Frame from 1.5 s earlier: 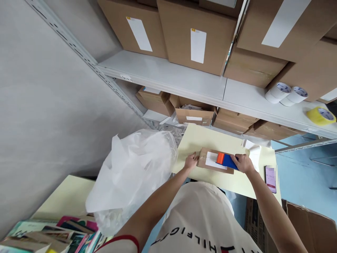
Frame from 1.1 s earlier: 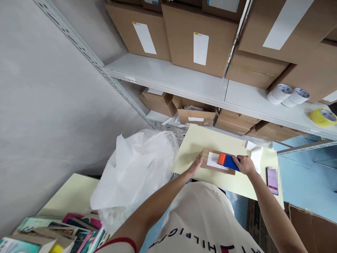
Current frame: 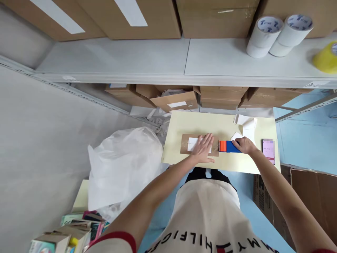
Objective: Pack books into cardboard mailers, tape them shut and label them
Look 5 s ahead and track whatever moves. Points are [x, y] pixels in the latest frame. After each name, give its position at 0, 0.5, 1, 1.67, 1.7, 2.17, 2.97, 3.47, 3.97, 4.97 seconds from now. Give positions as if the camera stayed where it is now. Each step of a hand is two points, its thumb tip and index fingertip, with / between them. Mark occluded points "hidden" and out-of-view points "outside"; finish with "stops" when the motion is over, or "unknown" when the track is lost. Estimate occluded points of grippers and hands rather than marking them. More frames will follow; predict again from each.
small brown cardboard mailer: [200, 145] [200, 145] [200, 144] [198, 145] [198, 146] [194, 144] [192, 143] [186, 146] [186, 146] [191, 147]
orange and blue tape dispenser: [230, 146] [228, 148] [238, 151] [238, 154] [238, 154] [238, 154] [238, 154] [236, 156] [233, 160] [211, 166]
left hand: [213, 160]/[212, 136] [218, 159]/[222, 147] [205, 148]/[201, 137] [185, 147]/[184, 140] [184, 147]/[183, 140] [182, 143]/[183, 138] [187, 144]/[183, 134] [227, 145]/[228, 137] [227, 147]/[224, 149] [209, 150]/[214, 142]
right hand: [232, 141]/[236, 146] [230, 142]/[236, 146] [238, 156]/[237, 154] [213, 150]/[216, 141] [213, 149]/[215, 142] [205, 146]/[206, 142] [219, 159]/[228, 152] [235, 161]/[234, 162] [239, 160]/[231, 170] [214, 166]/[207, 175]

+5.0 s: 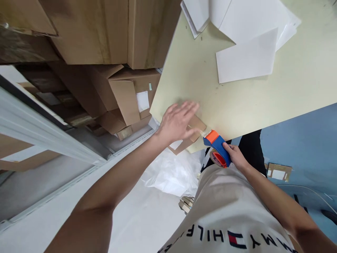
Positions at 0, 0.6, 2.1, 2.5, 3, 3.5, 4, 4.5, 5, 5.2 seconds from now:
small brown cardboard mailer: [185, 135] [179, 128] [161, 136] [159, 138] [164, 144] [162, 145] [154, 146] [150, 148] [126, 193] [126, 193]
orange and blue tape dispenser: [217, 148] [205, 119] [202, 106] [220, 139] [192, 106] [228, 143] [193, 107] [216, 140] [181, 165] [160, 180]
left hand: [200, 130]/[201, 109] [181, 120]/[174, 100] [184, 123]/[164, 103] [183, 122]/[159, 103] [172, 125]/[153, 108] [170, 120]/[151, 105] [174, 129]/[155, 117] [178, 126]/[158, 111] [143, 166]/[146, 143] [156, 202]/[156, 171]
right hand: [223, 142]/[223, 154] [208, 109]/[206, 113] [205, 117]/[193, 90] [226, 150]/[221, 125] [194, 116]/[183, 95] [234, 153]/[224, 129] [196, 120]/[186, 101] [219, 147]/[207, 130] unknown

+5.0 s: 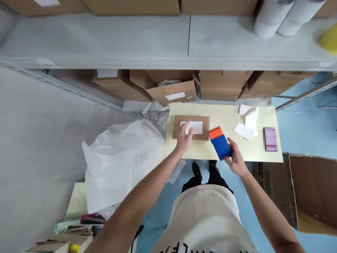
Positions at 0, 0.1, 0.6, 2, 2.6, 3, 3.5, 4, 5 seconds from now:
small brown cardboard mailer: [191, 128] [191, 128] [191, 128] [189, 128] [205, 133] [205, 128] stops
orange and blue tape dispenser: [220, 141] [223, 135] [229, 121] [234, 34] stops
white adhesive label: [244, 131] [244, 131] [244, 131] [244, 131] [244, 131] [244, 131] [244, 131] [243, 128] [242, 118]
left hand: [196, 127]/[194, 120] [211, 145]/[205, 135] [228, 130]/[219, 120] [175, 135]/[174, 131] [190, 129]/[190, 127] [190, 125]/[189, 118] [234, 123]/[233, 117] [239, 131]/[234, 125] [239, 117]/[232, 113]

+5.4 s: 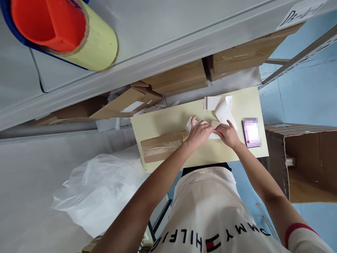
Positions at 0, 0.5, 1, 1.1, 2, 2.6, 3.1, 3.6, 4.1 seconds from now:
white adhesive label: [203, 129] [200, 126] [202, 140] [199, 145] [131, 228] [129, 229] [107, 231] [119, 223] [122, 217]
left hand: [211, 130]/[213, 134] [202, 120]/[204, 123] [200, 136]/[200, 130] [190, 154]/[190, 142] outside/[128, 231] outside/[133, 231] outside/[129, 244] outside/[138, 242] [132, 241]/[142, 231]
right hand: [214, 131]/[213, 133] [222, 131]/[216, 124] [210, 140]/[214, 124] [211, 144]/[216, 130] [143, 228]/[134, 225] [141, 233]/[135, 226] [128, 249]/[134, 237] [135, 246]/[138, 239] [135, 238]/[144, 227]

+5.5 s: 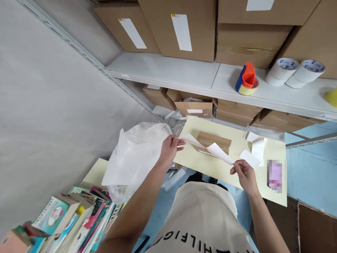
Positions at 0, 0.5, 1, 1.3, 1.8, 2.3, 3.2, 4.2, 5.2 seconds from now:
white adhesive label: [220, 153] [217, 147] [204, 144] [200, 141] [207, 154] [211, 147] [211, 147] [210, 148] [212, 149]
white label backing sheet: [193, 141] [171, 117] hidden hidden hidden hidden hidden hidden hidden
left hand: [179, 135]/[178, 139] [172, 120]/[171, 122] unknown
right hand: [235, 163]/[234, 166] [218, 152]/[219, 156] [205, 152]/[207, 156] [197, 149]/[199, 153] [216, 157]/[217, 156] [218, 149]/[219, 149] [221, 140]/[220, 148] [210, 159]/[217, 147] [223, 150]/[233, 151]

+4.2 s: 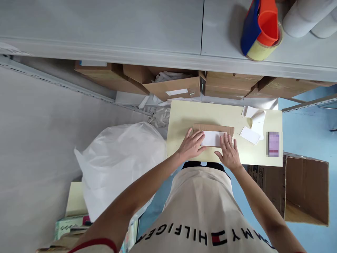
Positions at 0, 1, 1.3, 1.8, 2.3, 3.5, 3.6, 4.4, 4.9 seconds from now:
small brown cardboard mailer: [212, 136] [212, 135] [212, 136] [212, 137] [281, 173] hidden hidden hidden hidden
white adhesive label: [213, 138] [214, 138] [214, 139] [213, 140] [279, 176] hidden hidden hidden hidden
left hand: [206, 147]/[208, 136] [202, 137]/[194, 124] [203, 142]/[195, 124] [195, 131]/[198, 130] [279, 157]/[263, 149] [304, 180]/[298, 171] [297, 177]/[291, 168] outside/[159, 235] outside
right hand: [216, 150]/[220, 135] [227, 138]/[235, 133] [227, 139]/[232, 133] [229, 135]/[230, 131] [297, 189]/[291, 177] [319, 198]/[311, 188] [317, 189]/[309, 179] [185, 246]/[184, 224] outside

